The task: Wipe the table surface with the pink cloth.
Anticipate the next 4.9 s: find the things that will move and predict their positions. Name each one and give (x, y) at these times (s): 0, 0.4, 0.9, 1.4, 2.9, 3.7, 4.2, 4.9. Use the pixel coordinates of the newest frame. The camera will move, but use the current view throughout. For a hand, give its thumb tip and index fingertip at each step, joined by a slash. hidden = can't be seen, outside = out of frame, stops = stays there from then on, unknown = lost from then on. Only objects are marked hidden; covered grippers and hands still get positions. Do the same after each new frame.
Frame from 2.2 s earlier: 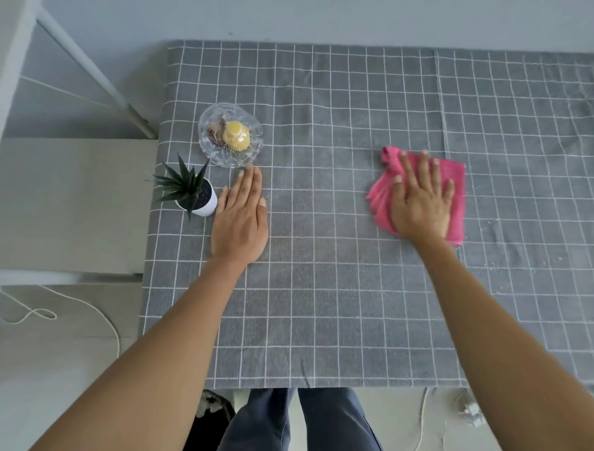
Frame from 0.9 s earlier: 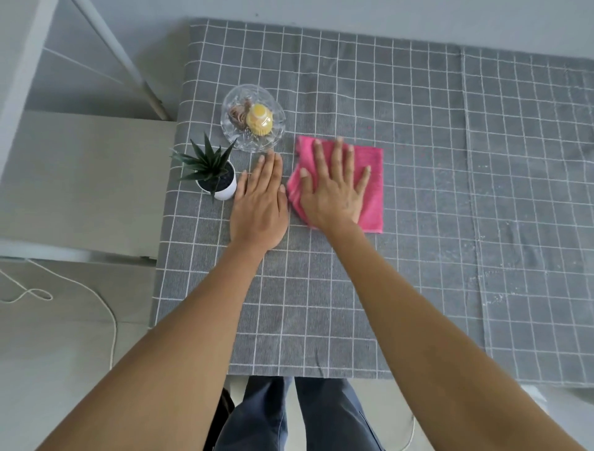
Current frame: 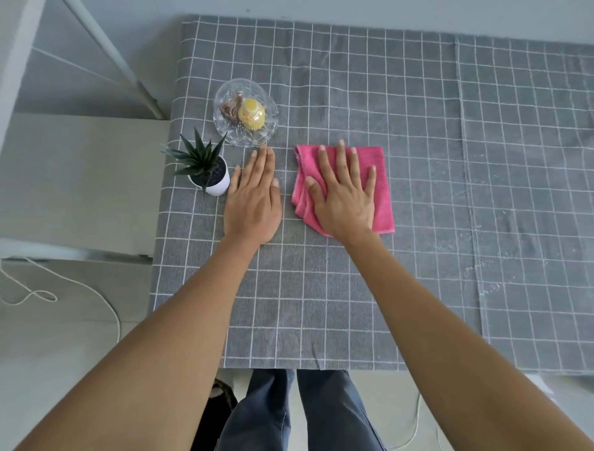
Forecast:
pink cloth: (343, 191) (360, 188) (401, 165) (353, 153) (468, 246) (463, 267) (571, 264) (530, 269)
left hand: (271, 180)/(266, 149) (272, 180)/(265, 149) (271, 179)/(264, 148) (271, 180)/(265, 148) (344, 219)/(341, 187) (391, 251)/(383, 218) (395, 251)/(388, 217) (407, 264)/(398, 229)
right hand: (313, 176)/(326, 145) (331, 169)/(342, 140) (380, 140)/(394, 120) (327, 137)/(330, 113) (445, 227)/(447, 199) (437, 255)/(434, 223) (553, 239)/(559, 214) (506, 254)/(503, 224)

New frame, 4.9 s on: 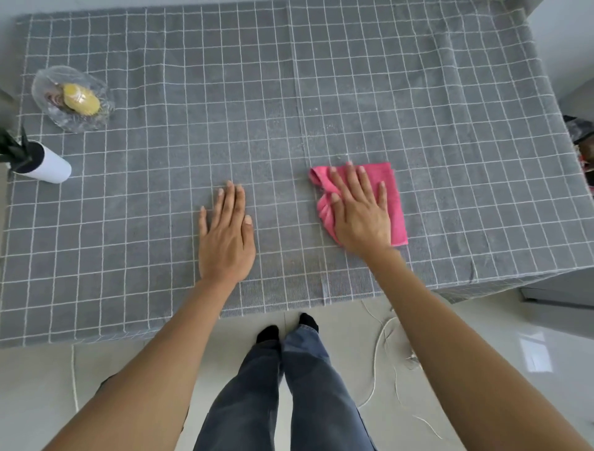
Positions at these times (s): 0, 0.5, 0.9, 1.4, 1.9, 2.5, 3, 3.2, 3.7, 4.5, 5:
pink cloth: (360, 205) (403, 198) (336, 215) (340, 214) (298, 226) (310, 225) (312, 223) (304, 224) (298, 227) (334, 214) (389, 199)
left hand: (243, 217)/(235, 187) (243, 216)/(235, 187) (242, 217)/(234, 187) (242, 216)/(233, 186) (215, 215)/(210, 186) (214, 215)/(210, 186) (215, 216)/(209, 185) (215, 215)/(209, 185) (214, 216)/(209, 186) (215, 215)/(210, 185) (216, 210)/(211, 183)
right hand: (334, 194)/(334, 167) (365, 189)/(388, 158) (307, 199)/(313, 172) (318, 200)/(325, 172) (273, 215)/(274, 186) (285, 212)/(289, 184) (286, 206)/(292, 181) (275, 213)/(276, 187) (268, 221)/(271, 189) (308, 204)/(313, 174) (364, 178)/(375, 159)

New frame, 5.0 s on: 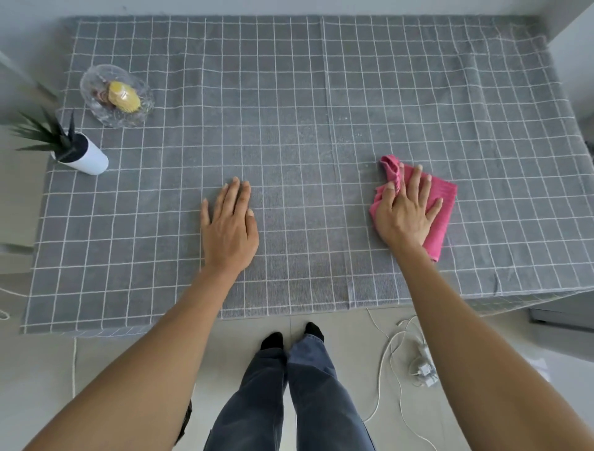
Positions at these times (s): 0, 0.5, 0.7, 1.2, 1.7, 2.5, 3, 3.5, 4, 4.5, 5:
pink cloth: (415, 207) (324, 160) (368, 156) (349, 158) (401, 148) (349, 137) (309, 155) (313, 153) (379, 140) (317, 144) (394, 140)
left hand: (247, 209)/(243, 183) (263, 154)/(257, 127) (262, 154)/(257, 127) (263, 154)/(256, 126) (261, 154)/(255, 126) (241, 128)/(235, 102) stops
right hand: (391, 186)/(402, 168) (296, 149)/(296, 125) (346, 141)/(355, 119) (323, 134)/(338, 114) (382, 130)/(391, 115) (328, 121)/(333, 102) (278, 139)/(278, 121) (287, 135)/(290, 113) (360, 121)/(370, 109) (295, 130)/(296, 110) (374, 116)/(379, 106)

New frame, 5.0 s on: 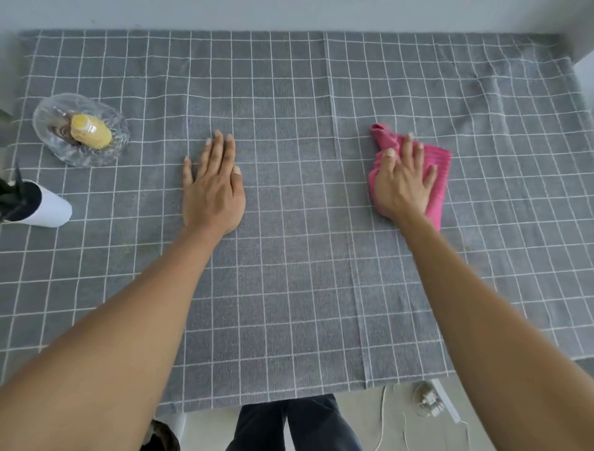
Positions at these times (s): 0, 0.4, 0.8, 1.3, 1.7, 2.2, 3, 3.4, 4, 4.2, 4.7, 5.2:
pink cloth: (410, 179) (314, 190) (423, 191) (349, 239) (346, 280) (420, 286) (379, 307) (302, 323) (344, 293) (343, 287) (264, 243) (398, 245)
left hand: (232, 167)/(224, 135) (231, 168)/(225, 136) (231, 167)/(225, 136) (230, 255)/(218, 220) (219, 287)/(209, 250) (218, 290)/(206, 252) (199, 322)/(189, 280) (156, 339)/(148, 295) (152, 339)/(144, 296) (156, 323)/(141, 283) (157, 268)/(144, 234) (157, 268)/(143, 234)
right hand: (388, 153)/(392, 139) (283, 179)/(282, 153) (402, 170)/(405, 150) (323, 217)/(318, 196) (317, 268)/(315, 233) (394, 261)/(397, 237) (354, 289)/(361, 255) (268, 303)/(278, 266) (312, 277)/(323, 246) (312, 264)/(324, 237) (232, 237)/(231, 206) (374, 223)/(386, 205)

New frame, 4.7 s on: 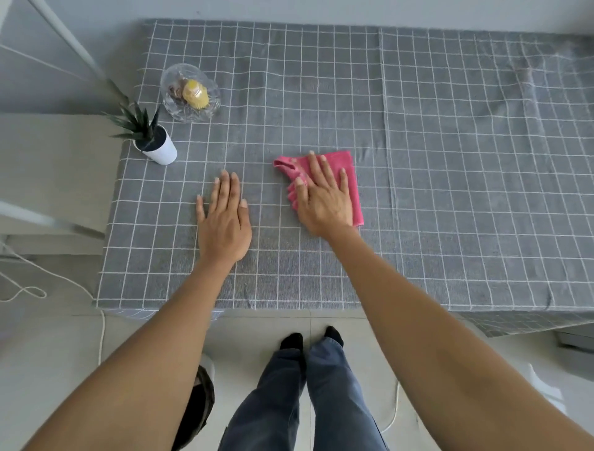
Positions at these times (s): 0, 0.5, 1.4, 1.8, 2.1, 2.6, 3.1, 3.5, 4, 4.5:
pink cloth: (323, 189) (436, 201) (407, 245) (421, 253) (426, 254) (431, 245) (461, 257) outside outside outside
left hand: (239, 201)/(231, 174) (238, 201)/(230, 174) (329, 252)/(316, 219) (357, 275)/(349, 238) (370, 277)/(366, 234) (397, 261)/(373, 217) (380, 247)/(383, 201) (488, 206)/(497, 157) outside (566, 276)/(582, 235)
right hand: (300, 180)/(298, 158) (415, 179)/(425, 169) (359, 248)/(378, 211) (404, 291)/(412, 241) (419, 288)/(412, 241) (428, 257)/(425, 219) (453, 251)/(456, 212) (569, 219)/(577, 175) outside outside

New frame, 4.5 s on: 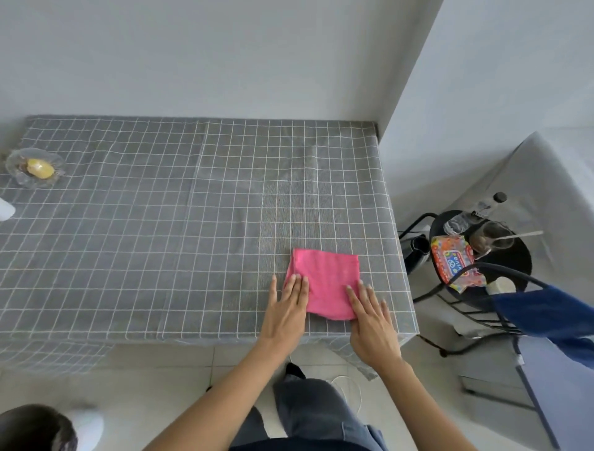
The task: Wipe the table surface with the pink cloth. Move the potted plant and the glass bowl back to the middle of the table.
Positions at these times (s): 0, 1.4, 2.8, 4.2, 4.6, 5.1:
pink cloth: (324, 283) (322, 290) (316, 260) stops
small plant in white pot: (5, 209) (5, 209) (5, 209) (7, 209) outside (25, 197)
glass bowl with yellow item: (34, 168) (34, 168) (34, 168) (33, 168) (38, 169) (98, 176)
left hand: (299, 305)/(305, 270) (313, 294)/(304, 264) outside (9, 205)/outside (4, 206)/outside (25, 195)/(5, 190)
right hand: (355, 316)/(350, 283) (337, 284)/(343, 259) (72, 241)/(86, 220) (26, 191)/(28, 149) (31, 190)/(33, 151) (86, 197)/(97, 158)

